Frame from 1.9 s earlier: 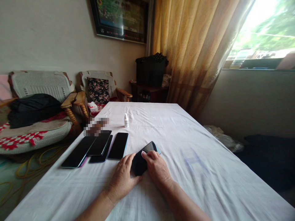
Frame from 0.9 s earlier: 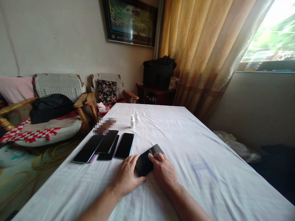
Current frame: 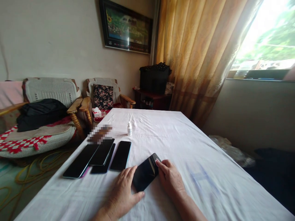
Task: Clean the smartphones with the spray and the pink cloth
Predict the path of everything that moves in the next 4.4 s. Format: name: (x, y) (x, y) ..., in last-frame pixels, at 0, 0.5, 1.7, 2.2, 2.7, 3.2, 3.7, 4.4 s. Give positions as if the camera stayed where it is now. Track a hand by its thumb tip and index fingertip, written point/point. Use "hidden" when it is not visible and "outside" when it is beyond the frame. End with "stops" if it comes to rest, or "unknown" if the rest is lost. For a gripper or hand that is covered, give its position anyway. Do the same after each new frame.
small pink cloth: (157, 161) (154, 164) (159, 166) (153, 172) (149, 179) (153, 173) (151, 171) (151, 163)
right hand: (161, 167)/(154, 161) (161, 172)/(151, 165) (166, 174)/(157, 167) (159, 181)/(150, 173) (155, 188)/(147, 180) (160, 181)/(150, 173) (158, 180)/(148, 171) (158, 172)/(148, 164)

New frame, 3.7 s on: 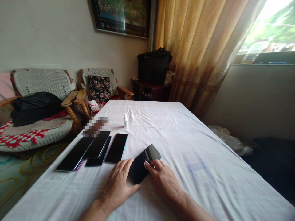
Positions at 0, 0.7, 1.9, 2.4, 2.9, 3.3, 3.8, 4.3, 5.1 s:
small pink cloth: (147, 163) (147, 155) (144, 151) (151, 150) (156, 148) (145, 153) (145, 152) (146, 157) (140, 169)
right hand: (154, 171)/(144, 163) (154, 164)/(145, 156) (148, 158)/(141, 153) (157, 156)/(149, 150) (161, 154)/(153, 148) (150, 161)/(142, 153) (149, 160)/(141, 154) (151, 164)/(143, 157) (143, 178)/(137, 170)

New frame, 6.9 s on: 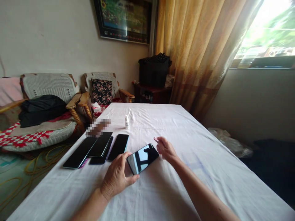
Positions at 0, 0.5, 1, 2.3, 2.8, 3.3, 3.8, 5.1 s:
black smartphone: (143, 159) (143, 146) (141, 151) (132, 181) (139, 171) (139, 170) (137, 170) (140, 166)
small pink cloth: (158, 144) (151, 144) (153, 149) (146, 151) (153, 145) (150, 154) (163, 156) (125, 148)
left hand: (134, 173)/(131, 154) (133, 142)/(131, 136) (138, 148)/(136, 142) (134, 161)/(133, 158) (137, 181)/(141, 156) (129, 181)/(129, 160) (128, 180)/(128, 159) (130, 142)/(130, 141)
right hand: (157, 140)/(155, 142) (154, 144)/(151, 145) (156, 148)/(154, 149) (147, 150)/(143, 151) (153, 142)/(149, 143) (150, 156)/(143, 158) (158, 168)/(150, 170) (164, 160)/(162, 161)

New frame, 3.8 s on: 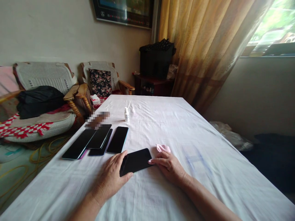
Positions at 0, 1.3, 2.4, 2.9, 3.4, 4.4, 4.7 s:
small pink cloth: (163, 149) (124, 140) (152, 150) (153, 152) (157, 164) (155, 152) (154, 149)
left hand: (127, 171)/(127, 151) (129, 134)/(129, 133) (153, 150)/(152, 153) (154, 151)/(155, 154) (156, 162)/(157, 165) (154, 150)/(154, 153) (155, 149)/(153, 152)
right hand: (157, 160)/(149, 162) (164, 153)/(162, 153) (163, 170)/(154, 162) (164, 167)/(156, 163) (169, 163)/(163, 162) stops

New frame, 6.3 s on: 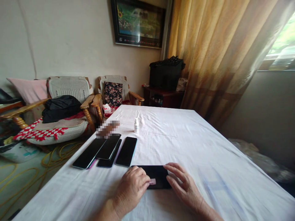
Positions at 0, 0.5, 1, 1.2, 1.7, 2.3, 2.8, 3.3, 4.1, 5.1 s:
black smartphone: (151, 177) (151, 177) (149, 175) (150, 177) (157, 174) (158, 171) stops
small pink cloth: (152, 182) (148, 181) (167, 185) (162, 187) (140, 172) (144, 155) (145, 164) (158, 165) (179, 190) (143, 177)
left hand: (148, 182)/(151, 185) (147, 181)/(145, 185) (162, 186)/(163, 189) (156, 187)/(159, 189) (131, 180)/(140, 172) (142, 155)/(142, 158) (142, 165)/(144, 165) (158, 166)/(156, 169) (179, 191)/(178, 194) (138, 177)/(142, 179)
right hand: (168, 176)/(163, 168) (168, 178)/(161, 173) (171, 188)/(161, 165) (173, 191)/(162, 166) (181, 191)/(169, 164) (182, 189)/(171, 162) (181, 181)/(176, 162) (200, 156)/(198, 162) (197, 157)/(194, 163) (195, 159)/(193, 166)

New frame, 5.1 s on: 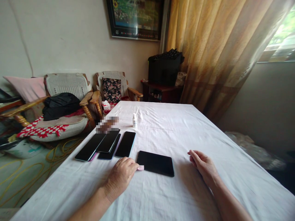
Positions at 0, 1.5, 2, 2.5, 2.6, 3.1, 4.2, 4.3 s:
small pink cloth: (141, 168) (151, 160) (160, 164) (165, 163) (165, 169) (163, 173) (162, 159) (165, 158)
left hand: (136, 167)/(139, 170) (149, 159)/(148, 162) (157, 162)/(157, 165) (162, 162)/(162, 165) (161, 168)/(162, 171) (157, 173)/(160, 175) (163, 173)/(165, 165) (169, 182)/(169, 164)
right hand: (189, 150)/(188, 156) (188, 151)/(186, 156) (187, 151)/(186, 156) (187, 152)/(186, 157) (187, 151)/(185, 158) (183, 154)/(183, 160) (166, 166)/(162, 161) (167, 165)/(164, 159)

